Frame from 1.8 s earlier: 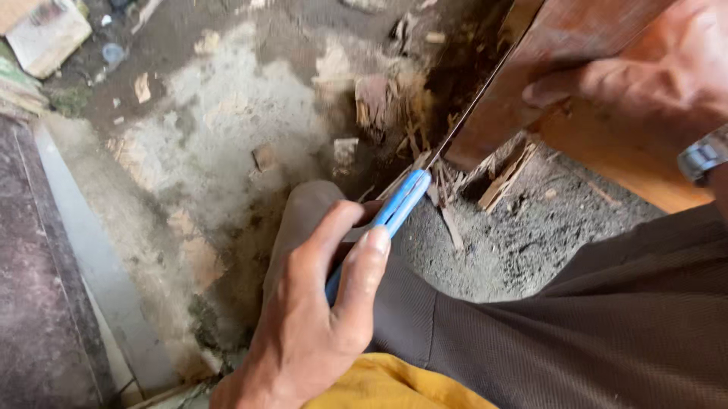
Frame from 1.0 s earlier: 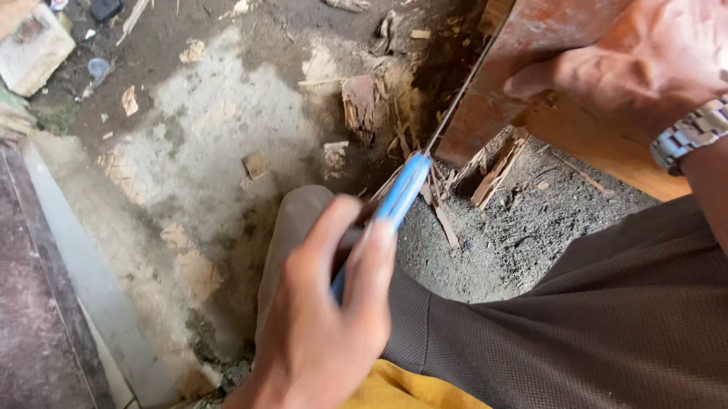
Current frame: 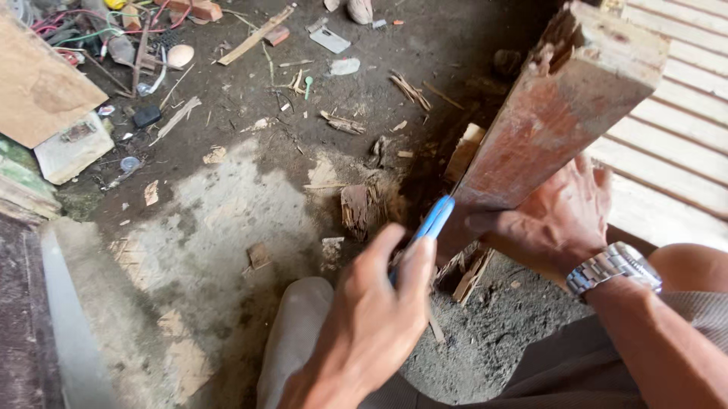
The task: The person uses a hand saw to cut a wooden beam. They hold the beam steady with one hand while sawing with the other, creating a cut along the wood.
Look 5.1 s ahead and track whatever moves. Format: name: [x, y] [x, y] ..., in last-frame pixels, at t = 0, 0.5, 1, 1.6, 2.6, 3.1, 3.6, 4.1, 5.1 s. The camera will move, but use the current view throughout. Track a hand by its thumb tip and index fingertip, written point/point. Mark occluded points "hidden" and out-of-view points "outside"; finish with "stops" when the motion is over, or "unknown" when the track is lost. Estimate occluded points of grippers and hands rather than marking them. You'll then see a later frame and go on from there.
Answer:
hand saw with blue handle: [442, 207] [468, 174] [405, 275] [399, 290] [434, 227] [451, 194] [424, 244] [370, 316] [461, 181]
left hand: [414, 258]/[401, 262] [440, 224]/[423, 228] [382, 312]/[374, 303] [380, 323]/[370, 304] [398, 287]/[372, 269] [426, 250]/[418, 273] [401, 289]/[393, 294] [369, 326]/[361, 309] [434, 234]/[425, 253]
right hand: [463, 217]/[514, 146] [467, 220]/[517, 147] [470, 218]/[503, 146] [473, 219]/[512, 147] [468, 224]/[509, 156] [467, 222]/[498, 153] [469, 226]/[508, 161] [470, 216]/[520, 162] [472, 225]/[507, 160]

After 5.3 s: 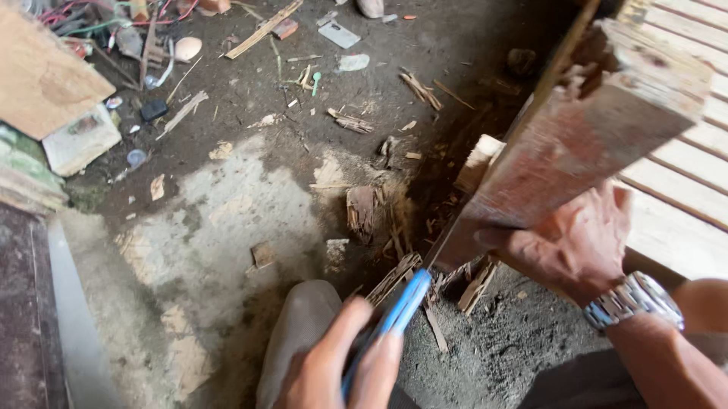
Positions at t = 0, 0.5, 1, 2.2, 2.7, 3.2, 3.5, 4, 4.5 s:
hand saw with blue handle: [420, 281] [477, 202] [461, 221] [422, 292] [396, 316] [455, 229] [415, 299] [428, 273] [473, 213]
left hand: [383, 320]/[372, 299] [438, 261]/[429, 283] [425, 281]/[415, 298] [403, 321]/[393, 325] [377, 345]/[359, 328] [426, 289]/[414, 311] [394, 337]/[383, 341] [404, 307]/[379, 304] [446, 261]/[433, 290]
right hand: [477, 243]/[518, 181] [481, 232]/[524, 174] [477, 243]/[529, 174] [475, 239]/[549, 158] [475, 242]/[531, 170] [472, 241]/[525, 177] [476, 237]/[540, 166] [475, 237]/[533, 173] [473, 238]/[520, 178]

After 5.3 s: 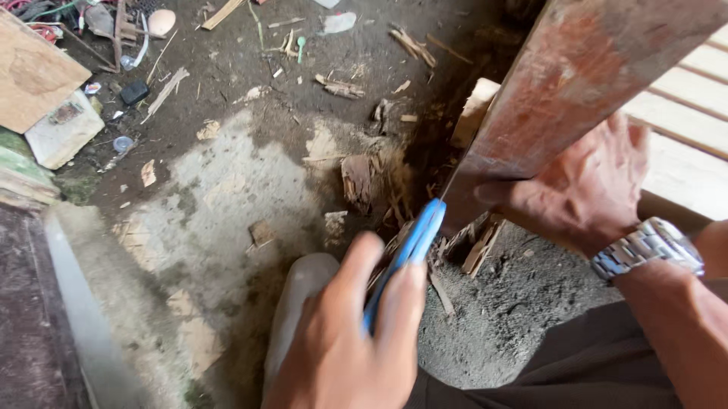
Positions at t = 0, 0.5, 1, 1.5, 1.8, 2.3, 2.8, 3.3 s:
hand saw with blue handle: [433, 211] [471, 165] [465, 166] [416, 256] [462, 176] [460, 171] [402, 270] [420, 241]
left hand: [405, 262]/[390, 269] [446, 231]/[434, 254] [443, 223]/[429, 252] [403, 284]/[391, 300] [432, 229]/[418, 247] [435, 237]/[421, 261] [387, 307]/[368, 302] [392, 298]/[369, 285]

